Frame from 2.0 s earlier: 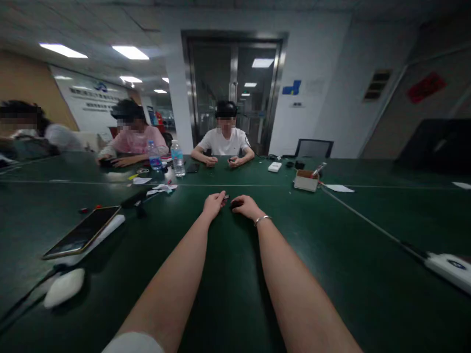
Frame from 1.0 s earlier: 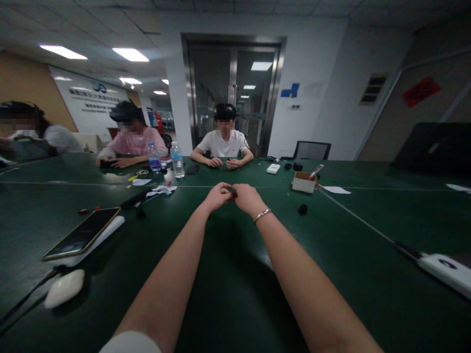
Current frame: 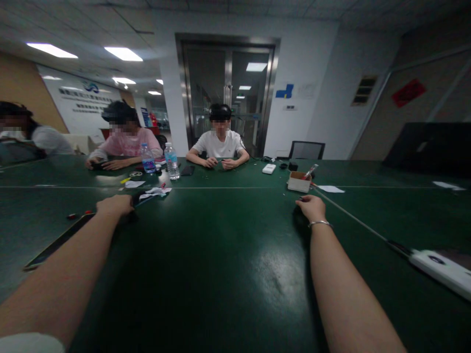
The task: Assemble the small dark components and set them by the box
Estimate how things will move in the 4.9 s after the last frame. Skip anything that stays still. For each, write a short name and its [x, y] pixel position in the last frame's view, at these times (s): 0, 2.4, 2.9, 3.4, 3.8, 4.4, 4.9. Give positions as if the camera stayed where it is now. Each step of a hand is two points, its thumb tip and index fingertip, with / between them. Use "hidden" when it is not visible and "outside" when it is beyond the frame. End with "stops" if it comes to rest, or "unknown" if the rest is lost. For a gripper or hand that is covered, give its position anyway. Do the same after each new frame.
small black block: [133, 217] [133, 217] [184, 204] [228, 206] [226, 206] [225, 205] [234, 203]
left hand: [138, 208]/[131, 205] [131, 212]/[134, 209] [188, 208]/[188, 202] [226, 201]/[225, 202] [225, 201]/[224, 202] [217, 197]/[217, 207] [230, 198]/[230, 203]
right hand: [297, 202]/[299, 200] [327, 193]/[340, 186] [237, 200]/[237, 191] [224, 211]/[226, 207] [225, 210]/[223, 205] [224, 208]/[220, 203] [231, 193]/[233, 199]

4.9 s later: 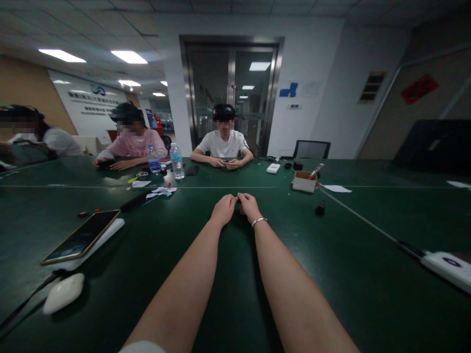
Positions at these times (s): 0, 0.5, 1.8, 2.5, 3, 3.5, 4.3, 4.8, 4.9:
small dark metal-tipped connector: hidden hidden [238, 200] [233, 199] [232, 198] [231, 196] [229, 196] stops
left hand: [235, 197]/[236, 203] [236, 199]/[237, 207] [239, 202]/[239, 199] [234, 199]/[231, 197] [232, 199]/[230, 196] [230, 196]/[230, 191] [226, 199]/[229, 194] [226, 193]/[229, 195] [226, 195]/[227, 194]

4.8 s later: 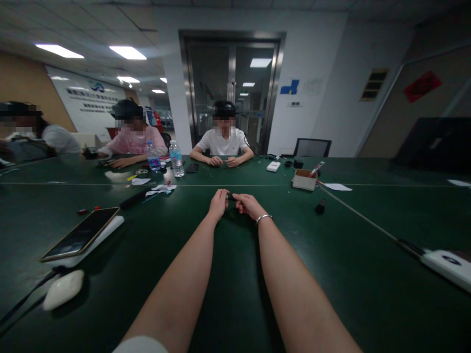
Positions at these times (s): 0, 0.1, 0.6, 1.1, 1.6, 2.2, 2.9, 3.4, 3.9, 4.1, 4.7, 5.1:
left hand: [226, 191]/[229, 193] [226, 192]/[227, 192] [227, 196]/[230, 191] [227, 194]/[231, 194] [227, 195]/[227, 195] [231, 199]/[230, 194] [225, 192]/[224, 204] stops

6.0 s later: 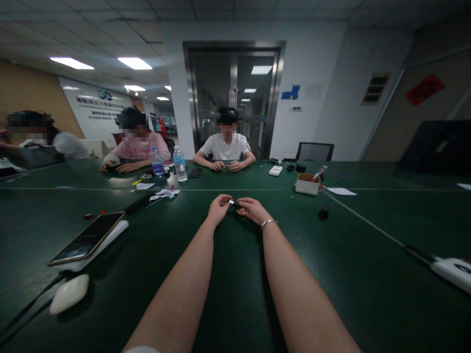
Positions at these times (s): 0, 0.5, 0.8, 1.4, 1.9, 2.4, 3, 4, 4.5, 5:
left hand: [230, 203]/[232, 198] [230, 202]/[231, 198] [230, 202]/[231, 197] [230, 200]/[232, 197] [232, 200]/[232, 196] [231, 200]/[233, 198] [230, 197]/[229, 198] [228, 196]/[228, 209] [232, 198]/[231, 199] [233, 198]/[231, 204]

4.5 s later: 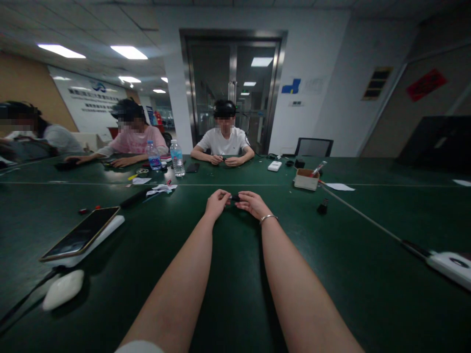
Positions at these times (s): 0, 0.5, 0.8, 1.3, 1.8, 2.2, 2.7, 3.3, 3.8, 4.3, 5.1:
left hand: [230, 194]/[229, 195] [231, 193]/[229, 199] [230, 193]/[229, 202] [227, 192]/[227, 205] [228, 193]/[229, 196] [229, 197]/[229, 199] [228, 193]/[228, 203] [229, 193]/[228, 197] [230, 197]/[231, 200] [229, 194]/[229, 204] [230, 193]/[231, 194]

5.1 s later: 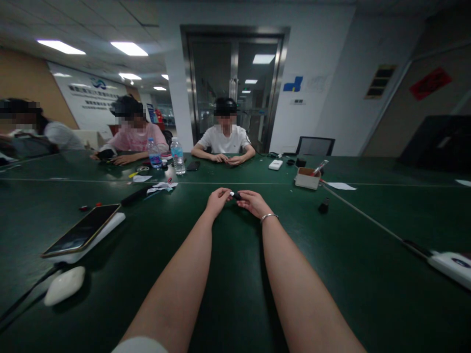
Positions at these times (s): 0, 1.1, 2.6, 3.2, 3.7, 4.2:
left hand: [231, 191]/[232, 193] [229, 192]/[230, 201] [230, 193]/[230, 199] [227, 189]/[229, 199] [225, 186]/[226, 200] [232, 192]/[233, 193]

